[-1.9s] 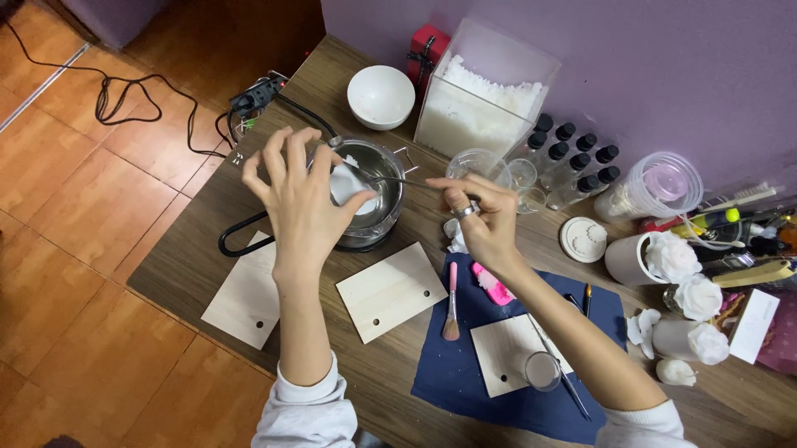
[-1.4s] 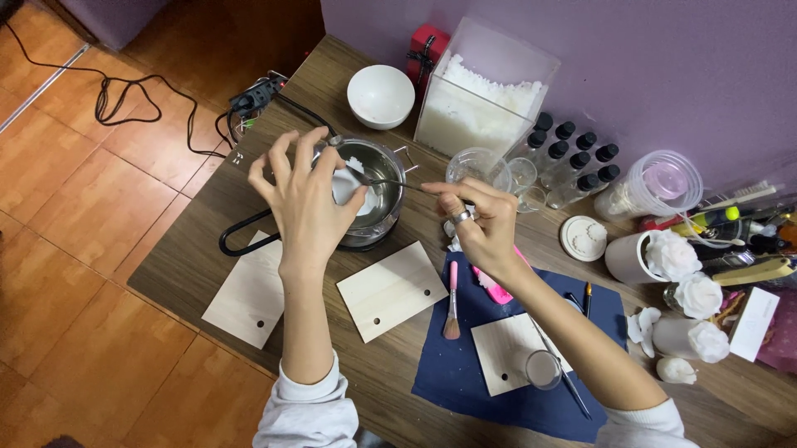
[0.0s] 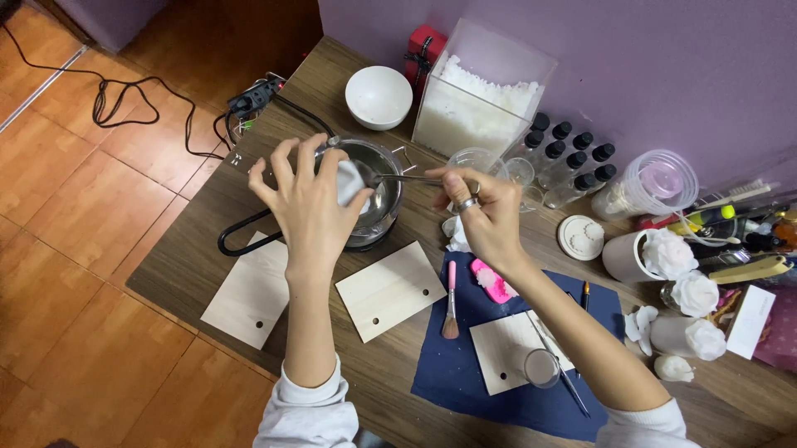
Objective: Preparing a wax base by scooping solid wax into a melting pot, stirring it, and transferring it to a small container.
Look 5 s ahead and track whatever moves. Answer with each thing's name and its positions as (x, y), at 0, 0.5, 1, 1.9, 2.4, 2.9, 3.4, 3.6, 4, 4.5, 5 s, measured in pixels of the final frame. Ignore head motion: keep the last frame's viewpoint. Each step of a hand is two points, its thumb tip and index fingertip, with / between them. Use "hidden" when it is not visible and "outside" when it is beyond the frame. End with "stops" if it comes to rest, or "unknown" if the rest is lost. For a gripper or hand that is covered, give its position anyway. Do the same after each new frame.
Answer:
metal spoon: (417, 178) (413, 181) (416, 177) (406, 178) (409, 171) (408, 171) (405, 164) (392, 165) (392, 164) (390, 169) (397, 174)
thin white wax piece: (350, 183) (349, 183) (350, 186) (339, 194) (347, 190) (339, 183) (336, 170) (329, 148) (326, 146) (323, 142) (331, 161)
left hand: (361, 195)/(343, 164) (360, 191)/(349, 161) (362, 193)/(353, 162) (351, 199)/(338, 173) (334, 181)/(311, 146) (328, 188)/(293, 134) (359, 195)/(344, 155) (356, 183)/(352, 162) (355, 173)/(346, 161) (340, 160)/(340, 163) (339, 181)/(336, 183)
right hand: (442, 172)/(426, 175) (437, 178)/(423, 180) (449, 169)/(430, 174) (434, 159)/(422, 169) (447, 148)/(429, 164) (449, 153)/(429, 161) (451, 145)/(429, 153) (434, 146)/(421, 162) (443, 132)/(427, 157) (427, 160)/(423, 168) (444, 152)/(425, 167)

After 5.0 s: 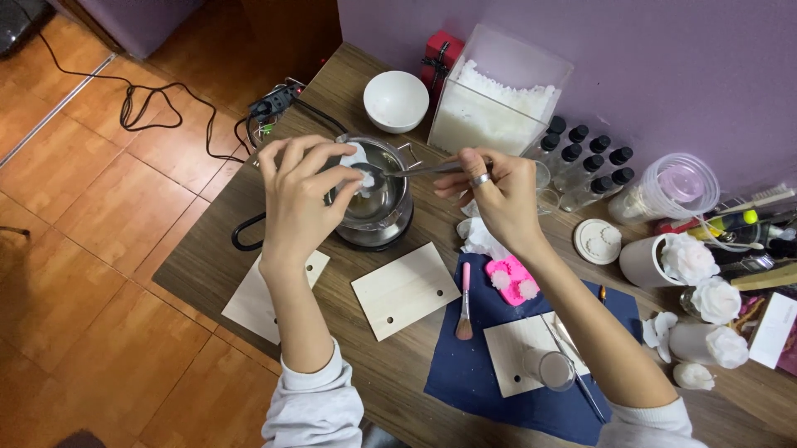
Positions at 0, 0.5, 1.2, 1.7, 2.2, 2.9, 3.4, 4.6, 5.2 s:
metal spoon: (417, 172) (419, 170) (423, 187) (424, 184) (436, 177) (416, 184) (404, 186) (412, 186) (410, 189)
thin white wax piece: (354, 158) (361, 157) (360, 153) (364, 155) (374, 156) (371, 150) (362, 155) (371, 155) (365, 167)
left hand: (360, 178)/(358, 179) (354, 187)/(350, 187) (362, 165)/(343, 162) (363, 175)/(374, 146) (377, 170)/(375, 155) (376, 159)/(368, 156) (364, 157)/(358, 162) (390, 167)/(377, 147) (386, 182)/(379, 137)
right hand: (464, 150)/(444, 165) (472, 149)/(449, 161) (445, 203)/(439, 194) (457, 209)/(445, 200) (469, 191)/(455, 186) (425, 189)/(410, 195) (409, 198)/(398, 187) (425, 200)/(413, 184) (426, 204)/(412, 187)

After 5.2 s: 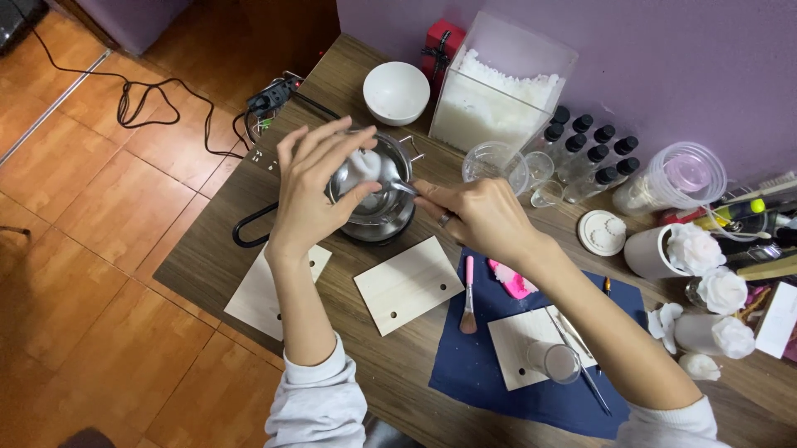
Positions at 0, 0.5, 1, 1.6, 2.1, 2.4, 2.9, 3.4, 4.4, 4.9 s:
metal spoon: (410, 189) (416, 193) (414, 192) (413, 188) (412, 185) (412, 182) (412, 181) (411, 176) stops
thin white wax piece: (362, 167) (367, 177) (367, 177) (366, 171) (366, 168) (368, 165) (367, 165) (368, 162) (366, 152) (363, 150)
left hand: (385, 182)/(377, 137) (398, 200)/(388, 160) (398, 200)/(383, 163) (394, 189)/(376, 160) (392, 186)/(373, 163) (393, 183)/(375, 162) (392, 175)/(376, 146) (386, 167)/(374, 143) (370, 144)/(374, 139) (370, 144)/(367, 146)
right hand: (426, 204)/(412, 187) (433, 206)/(419, 195) (432, 205)/(416, 192) (429, 199)/(412, 189) (426, 196)/(412, 189) (428, 192)/(412, 185) (426, 198)/(423, 193) (420, 194)/(431, 197) (427, 184)/(412, 172) (421, 187)/(408, 176)

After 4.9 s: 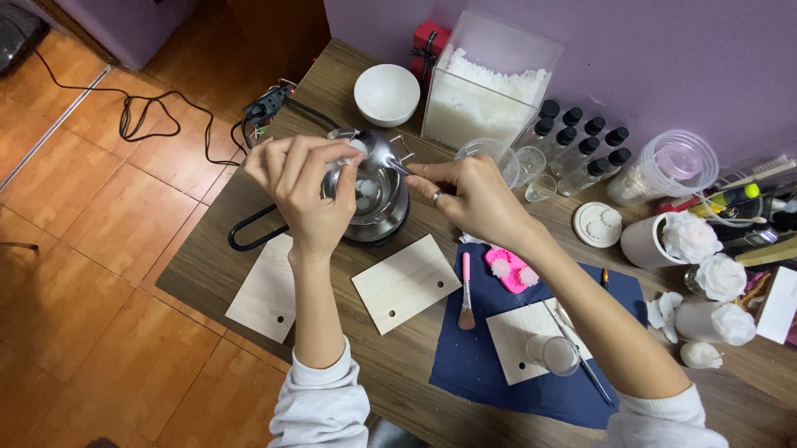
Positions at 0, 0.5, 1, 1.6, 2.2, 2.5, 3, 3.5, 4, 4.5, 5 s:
metal spoon: (406, 172) (411, 170) (420, 187) (429, 192) (423, 195) (428, 204) (431, 185) (442, 185) (449, 173) (441, 174) (424, 175)
thin white wax piece: (352, 152) (343, 151) (333, 161) (348, 173) (352, 183) (352, 190) stops
left hand: (359, 145)/(357, 147) (344, 144)/(339, 155) (317, 138)/(310, 146) (350, 163)/(349, 154) (384, 176)/(378, 146) (388, 181)/(389, 168) (339, 160)/(356, 149) (396, 190)/(397, 208) (400, 176)/(394, 168) (389, 171)/(395, 171) (378, 198)/(380, 208)
right hand: (412, 185)/(399, 175) (420, 183)/(404, 174) (426, 201)/(415, 185) (440, 204)/(427, 195) (438, 196)/(411, 211) (441, 205)/(421, 221) (444, 202)/(434, 187) (452, 181)/(446, 166) (463, 174)/(457, 162) (462, 168)/(445, 158) (428, 169)/(423, 168)

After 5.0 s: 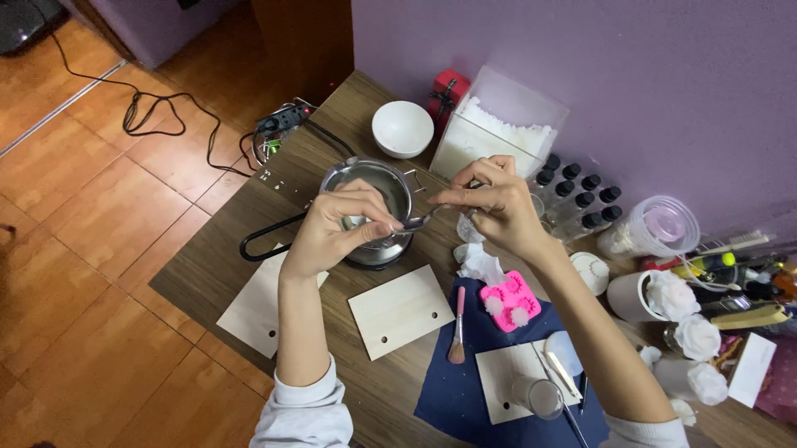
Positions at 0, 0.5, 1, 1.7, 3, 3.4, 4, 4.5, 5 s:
metal spoon: (438, 208) (435, 218) (437, 222) (427, 218) (444, 200) (452, 194) (457, 190) (461, 193) (464, 190)
left hand: (397, 224)/(397, 234) (396, 248)/(392, 254) (404, 243)/(400, 249) (381, 197)/(383, 205) (393, 188)/(384, 194) (394, 180)/(395, 179) (399, 181)/(400, 183) (405, 176)/(406, 170) (402, 173)/(404, 178)
right hand: (443, 203)/(438, 202) (445, 206)/(434, 211) (466, 196)/(438, 212) (445, 196)/(434, 213) (451, 203)/(443, 191) (471, 192)/(460, 184) (478, 187)/(467, 182) stops

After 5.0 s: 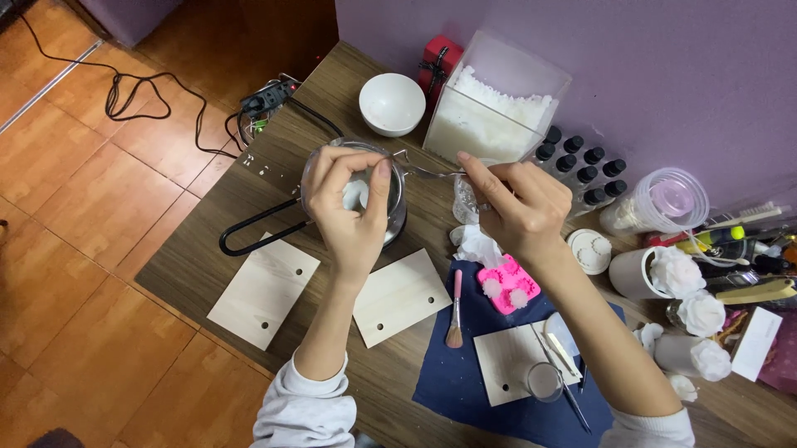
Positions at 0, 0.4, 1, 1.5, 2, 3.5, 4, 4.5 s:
metal spoon: (455, 173) (455, 169) (436, 175) (440, 174) (441, 184) (442, 180) (403, 192) (411, 197)
steel melting pot with black handle: (355, 187) (355, 187) (355, 187) (355, 187) (355, 187) (355, 187) (354, 190) (369, 197)
left hand: (384, 157)/(387, 163) (381, 155)/(388, 162) (367, 158)/(379, 177) (346, 163)/(352, 174) (352, 167)/(346, 184) (330, 175)/(329, 150) (332, 233)/(309, 214) (325, 238)/(311, 212)
right hand: (476, 168)/(462, 160) (477, 166)/(467, 158) (457, 166)/(446, 161) (458, 175)/(449, 165) (449, 186)/(440, 173) (460, 191)/(445, 177) (432, 187)/(434, 198) (435, 200)/(437, 207)

